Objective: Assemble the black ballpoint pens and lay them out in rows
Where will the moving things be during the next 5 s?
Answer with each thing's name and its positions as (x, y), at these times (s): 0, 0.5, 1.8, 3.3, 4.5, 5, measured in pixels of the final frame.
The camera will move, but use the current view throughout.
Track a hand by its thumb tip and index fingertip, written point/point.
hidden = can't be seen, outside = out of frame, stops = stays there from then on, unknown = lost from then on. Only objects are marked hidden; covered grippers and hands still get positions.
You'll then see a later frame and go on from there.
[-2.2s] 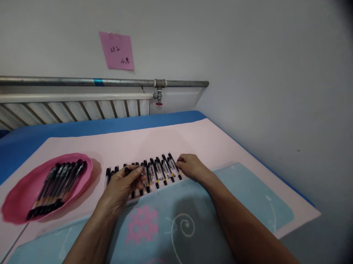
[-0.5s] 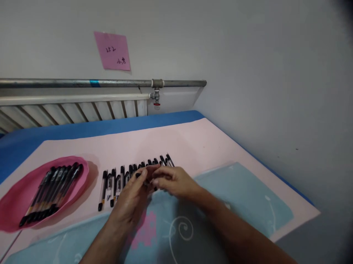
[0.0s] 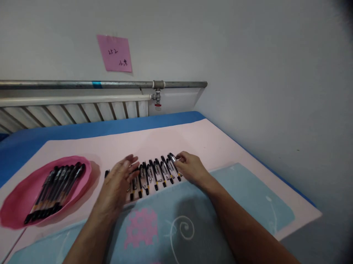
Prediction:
black ballpoint pen: hidden hidden (50, 177) (146, 188) (147, 182) (147, 181)
left hand: (129, 161)/(133, 157) (47, 168)/(44, 166) (57, 179)/(56, 183) (134, 167)/(139, 165) (129, 164)/(133, 161) (120, 162)/(124, 159)
right hand: (177, 163)/(174, 160) (179, 162)/(177, 164) (176, 160)/(174, 164) (152, 191)/(153, 199) (152, 184)/(150, 186) (153, 186)/(154, 187)

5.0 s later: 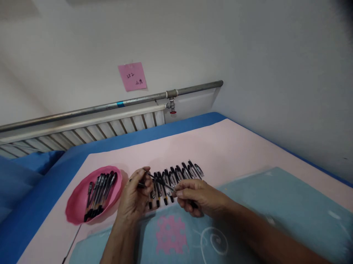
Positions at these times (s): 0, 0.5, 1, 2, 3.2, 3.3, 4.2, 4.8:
black ballpoint pen: (171, 188) (181, 184) (181, 185) (205, 173) (202, 169) stops
clear and black pen cap: (141, 185) (116, 180) (135, 181) (135, 181) (164, 190) (165, 190) (163, 190) (174, 201)
thin pen ink refill: (153, 177) (148, 174) (150, 173) (150, 175) (177, 186) (178, 186) (205, 172) (205, 171)
left hand: (145, 171)/(148, 168) (131, 168)/(128, 171) (148, 171)/(146, 173) (150, 174)/(148, 175) (180, 185)/(179, 191) (181, 185)/(181, 189) (179, 186)/(178, 186) (176, 184)/(181, 181)
right hand: (177, 194)/(178, 195) (186, 186)/(186, 188) (186, 185)/(183, 190) (207, 172)/(203, 171) (188, 195)/(182, 195) (188, 194)/(184, 194) (212, 173)/(207, 173) (181, 198)/(179, 199)

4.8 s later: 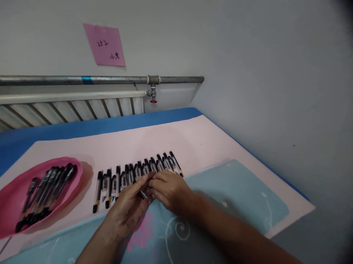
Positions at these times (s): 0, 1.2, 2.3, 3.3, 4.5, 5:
black ballpoint pen: hidden hidden hidden (35, 184) (149, 187) (150, 192)
clear and black pen cap: (143, 194) hidden (182, 158) (180, 162) stops
clear and black pen cap: hidden hidden hidden hidden (139, 167) (121, 183)
left hand: (147, 176)/(153, 173) (139, 170)/(143, 170) (132, 165)/(139, 163) (46, 181)/(44, 182) (136, 166)/(142, 163) (124, 166)/(129, 163)
right hand: (152, 190)/(149, 191) (188, 169)/(184, 171) (184, 161)/(182, 159) (180, 160)/(179, 162) (152, 195)/(152, 202) (155, 195)/(149, 204)

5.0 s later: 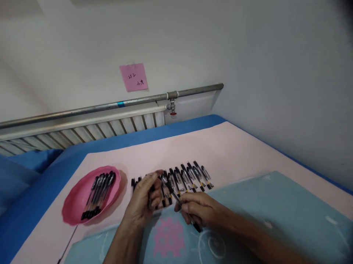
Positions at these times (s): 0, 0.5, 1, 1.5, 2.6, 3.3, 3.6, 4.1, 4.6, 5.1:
black ballpoint pen: (179, 201) (182, 202) (178, 199) (176, 190) (179, 192) (211, 169) (208, 172) stops
clear and black pen cap: (153, 191) (159, 199) (154, 198) (153, 198) (158, 197) (131, 187) (131, 186) (141, 191) (165, 199) (166, 202)
thin pen ink refill: hidden hidden hidden hidden hidden (142, 182) (144, 184) (152, 188) (184, 201) (192, 177)
left hand: (155, 175)/(158, 172) (165, 177)/(167, 178) (160, 176)/(161, 174) (159, 175)/(161, 173) (164, 176)/(164, 178) (134, 174)/(133, 174) (135, 173)/(134, 175) (146, 174)/(147, 178) (170, 180)/(169, 183) (175, 183)/(173, 179)
right hand: (184, 205)/(179, 213) (182, 212)/(185, 209) (185, 198)/(178, 205) (183, 202)/(185, 200) (183, 199)/(182, 201) (214, 171)/(210, 169) (211, 170)/(206, 171) (213, 173)/(209, 174) (204, 180)/(200, 183) (204, 183)/(197, 181)

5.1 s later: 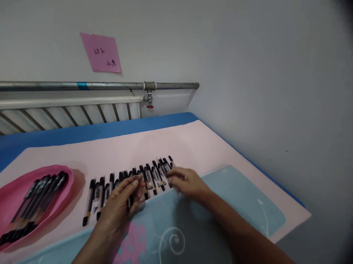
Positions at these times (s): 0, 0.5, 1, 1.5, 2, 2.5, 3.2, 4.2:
clear and black pen cap: (129, 204) (130, 206) (140, 213) (135, 205) (133, 209) (132, 210) (132, 211) (154, 182)
thin pen ink refill: (161, 174) (179, 167) (179, 166) (179, 166) (179, 166) hidden hidden hidden
left hand: (141, 182)/(140, 177) (140, 193)/(140, 178) (148, 198)/(149, 179) (145, 186)/(145, 178) (145, 189)/(145, 182) (145, 191)/(146, 184) (145, 191)/(146, 186) (142, 184)/(141, 176)
right hand: (172, 179)/(165, 178) (183, 166)/(180, 169) (152, 198)/(144, 195) (184, 159)/(181, 162) (184, 163)/(181, 165) (184, 164)/(179, 165) (185, 166)/(180, 166) (158, 187)/(156, 182)

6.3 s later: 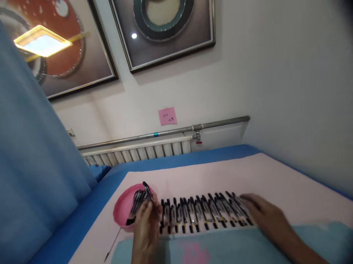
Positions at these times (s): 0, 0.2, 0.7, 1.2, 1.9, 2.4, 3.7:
black ballpoint pen: (149, 194) (192, 228) outside outside outside outside (246, 224)
clear and black pen cap: (147, 188) (181, 207) (192, 250) hidden hidden outside (182, 189)
left hand: (150, 201)/(150, 197) (191, 226)/(188, 223) (181, 229)/(184, 227) outside outside (222, 248)/(215, 238) (183, 178)/(182, 180)

